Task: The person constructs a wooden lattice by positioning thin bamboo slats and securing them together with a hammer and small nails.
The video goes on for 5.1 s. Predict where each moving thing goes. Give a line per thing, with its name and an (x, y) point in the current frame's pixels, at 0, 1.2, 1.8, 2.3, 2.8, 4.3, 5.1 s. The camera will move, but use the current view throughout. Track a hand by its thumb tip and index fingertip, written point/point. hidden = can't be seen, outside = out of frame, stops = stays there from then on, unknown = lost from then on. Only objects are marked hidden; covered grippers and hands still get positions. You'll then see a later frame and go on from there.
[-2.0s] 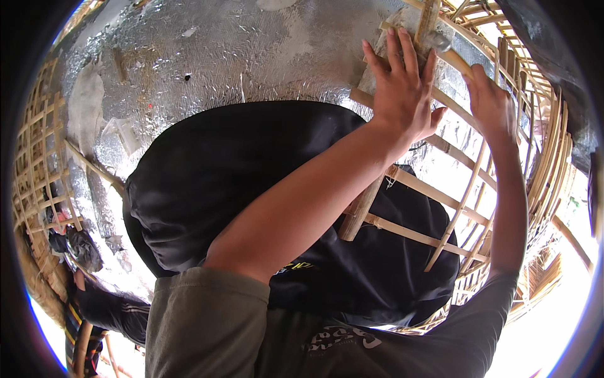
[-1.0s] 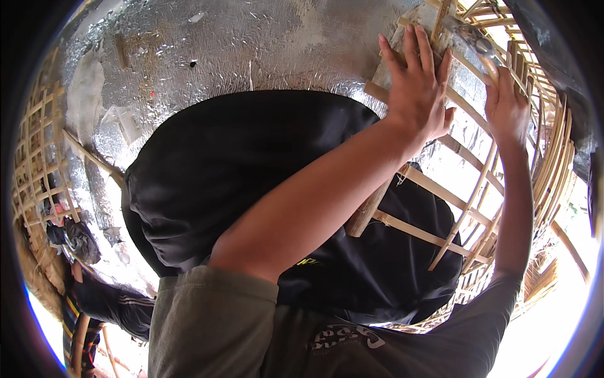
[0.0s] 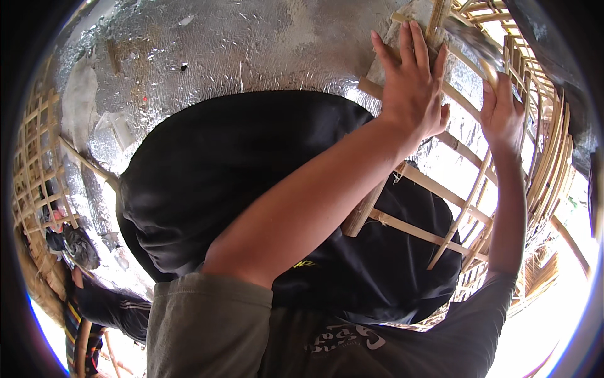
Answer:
bamboo lattice panel: (479, 146) hidden (480, 146) (479, 142) (479, 147) (489, 137) (491, 134)
wooden-handled hammer: (491, 74) (467, 51) (471, 57) (474, 51) (484, 53) (510, 90) (467, 50)
right hand: (483, 76)/(490, 74) (471, 63)/(477, 63) (477, 63)/(483, 59) (475, 63)/(480, 66) (474, 64)/(481, 65) (491, 94)/(502, 92) (459, 53)/(469, 51)

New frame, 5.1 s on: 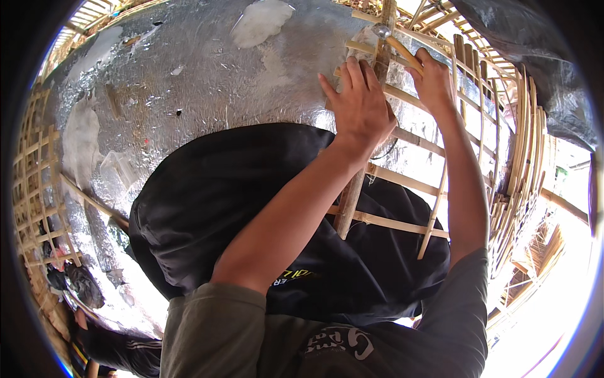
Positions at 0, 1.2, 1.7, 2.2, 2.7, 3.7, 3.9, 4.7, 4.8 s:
bamboo lattice panel: (444, 128) (467, 123) (467, 126) (441, 120) (441, 154) (431, 142) stops
wooden-handled hammer: (413, 61) (505, 60) (499, 66) (406, 62) (428, 91) (486, 170) stops
left hand: (381, 96)/(359, 63) (463, 140)/(472, 86) (464, 151)/(475, 98) (401, 122)/(381, 80) (374, 130)/(359, 82) (361, 114)/(355, 80) (359, 111)/(354, 79) (352, 92)/(341, 75) (351, 92)/(339, 75)
right hand: (407, 66)/(415, 62) (465, 61)/(473, 61) (460, 61)/(469, 64) (401, 66)/(409, 66) (431, 92)/(434, 82) (484, 164)/(479, 167) stops

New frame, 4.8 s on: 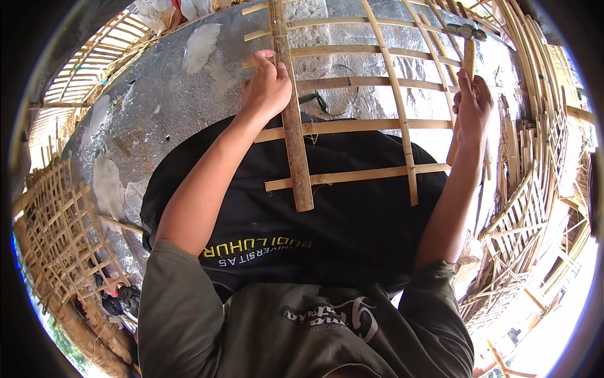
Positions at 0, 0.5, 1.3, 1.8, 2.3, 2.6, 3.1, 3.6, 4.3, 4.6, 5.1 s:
bamboo lattice panel: (389, 77) (391, 78) (392, 76) (389, 68) (391, 69) (389, 68) (389, 73) (375, 62) (283, 12) (301, 38) (299, 51)
wooden-handled hammer: (467, 77) (465, 76) (462, 75) (459, 72) (461, 71) (459, 71) (464, 70) (506, 102) (497, 94) (499, 87) (467, 61)
left hand: (281, 65)/(268, 57) (284, 64)/(270, 56) (292, 66)/(271, 55) (295, 68)/(272, 54) (283, 53)/(272, 53) (253, 38)/(278, 51) (290, 51)/(293, 64) (279, 60)/(260, 57) (170, 24)/(147, 23) (215, 25)/(189, 29) (211, 39)/(195, 49)
right hand: (460, 70)/(458, 78) (458, 70)/(457, 75) (456, 70)/(454, 74) (453, 69)/(453, 73) (452, 68)/(453, 75) (452, 68)/(451, 75) (459, 68)/(456, 76) (511, 95)/(497, 90) (491, 78)/(475, 83) (493, 74)/(475, 74) (460, 52)/(447, 59)

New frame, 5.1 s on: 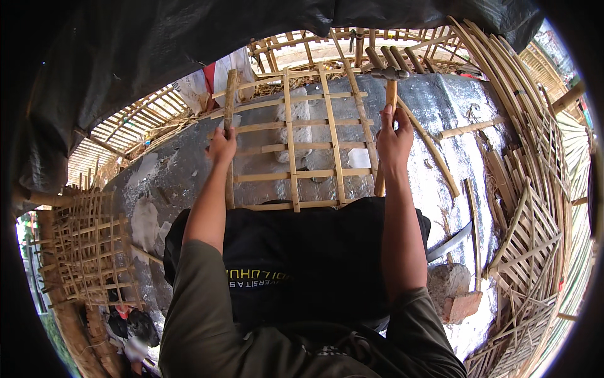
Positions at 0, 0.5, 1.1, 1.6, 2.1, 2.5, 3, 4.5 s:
bamboo lattice panel: (294, 137) (293, 137) (291, 136) (259, 90) (210, 84) (206, 92) (205, 108) (254, 135)
wooden-handled hammer: (390, 111) (382, 109) (391, 115) (425, 122) (394, 131) (382, 157) (377, 167) (377, 167)
left hand: (233, 128)/(222, 133) (257, 132)/(239, 130) (293, 145)/(286, 155) (253, 93)/(244, 102) (177, 76)/(166, 82) (171, 82)/(160, 80) (161, 106)/(149, 104) (225, 121)/(217, 118)
right hand: (385, 107)/(381, 117) (383, 110)/(380, 120) (391, 111)/(387, 122) (427, 112)/(414, 116) (393, 130)/(398, 135) (387, 158)/(396, 152) (344, 104)/(355, 96) (310, 139)/(312, 148)

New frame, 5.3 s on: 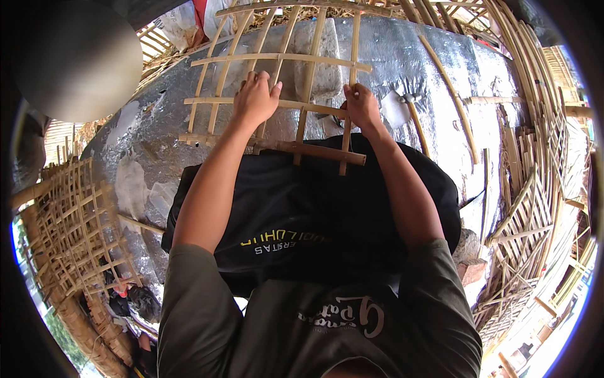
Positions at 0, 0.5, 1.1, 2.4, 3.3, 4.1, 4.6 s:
bamboo lattice panel: (281, 74) (279, 72) (266, 44) (290, 50) (279, 55) (276, 54) (282, 53)
left hand: (277, 84)/(263, 77) (288, 86)/(265, 75) (272, 46)/(253, 56) (292, 23)/(270, 36) (255, 37)/(240, 37) (267, 53)/(247, 48) (287, 23)/(259, 26)
right hand: (344, 87)/(344, 96) (345, 88)/(348, 98) (342, 66)/(344, 79) (342, 77)/(355, 57) unknown

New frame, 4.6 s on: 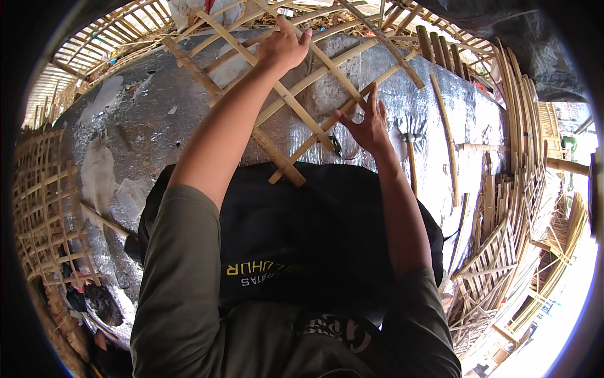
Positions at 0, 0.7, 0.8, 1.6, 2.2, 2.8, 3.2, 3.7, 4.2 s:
bamboo lattice panel: (293, 61) (299, 64) (300, 65) (291, 64) (293, 61) (289, 65) (285, 63) (284, 59) (279, 63)
wooden-handled hammer: (412, 161) (412, 161) (412, 161) (412, 161) (412, 161) (412, 161) (412, 161) (420, 155) (406, 112)
left hand: (309, 30)/(276, 24) (311, 35)/(292, 57) (312, 35)/(293, 57) (316, 45)/(294, 56) (313, 49)/(297, 57) (311, 46)/(292, 52) (313, 45)/(293, 52) (307, 44)/(285, 51) (304, 45)/(283, 52)
right hand: (332, 117)/(374, 84) (330, 117)/(376, 85) (331, 117)/(376, 85) (331, 116)/(375, 85) (327, 117)/(374, 81) (343, 111)/(386, 82) (405, 165)/(422, 157) (419, 163)/(422, 158) (408, 124)/(410, 115)

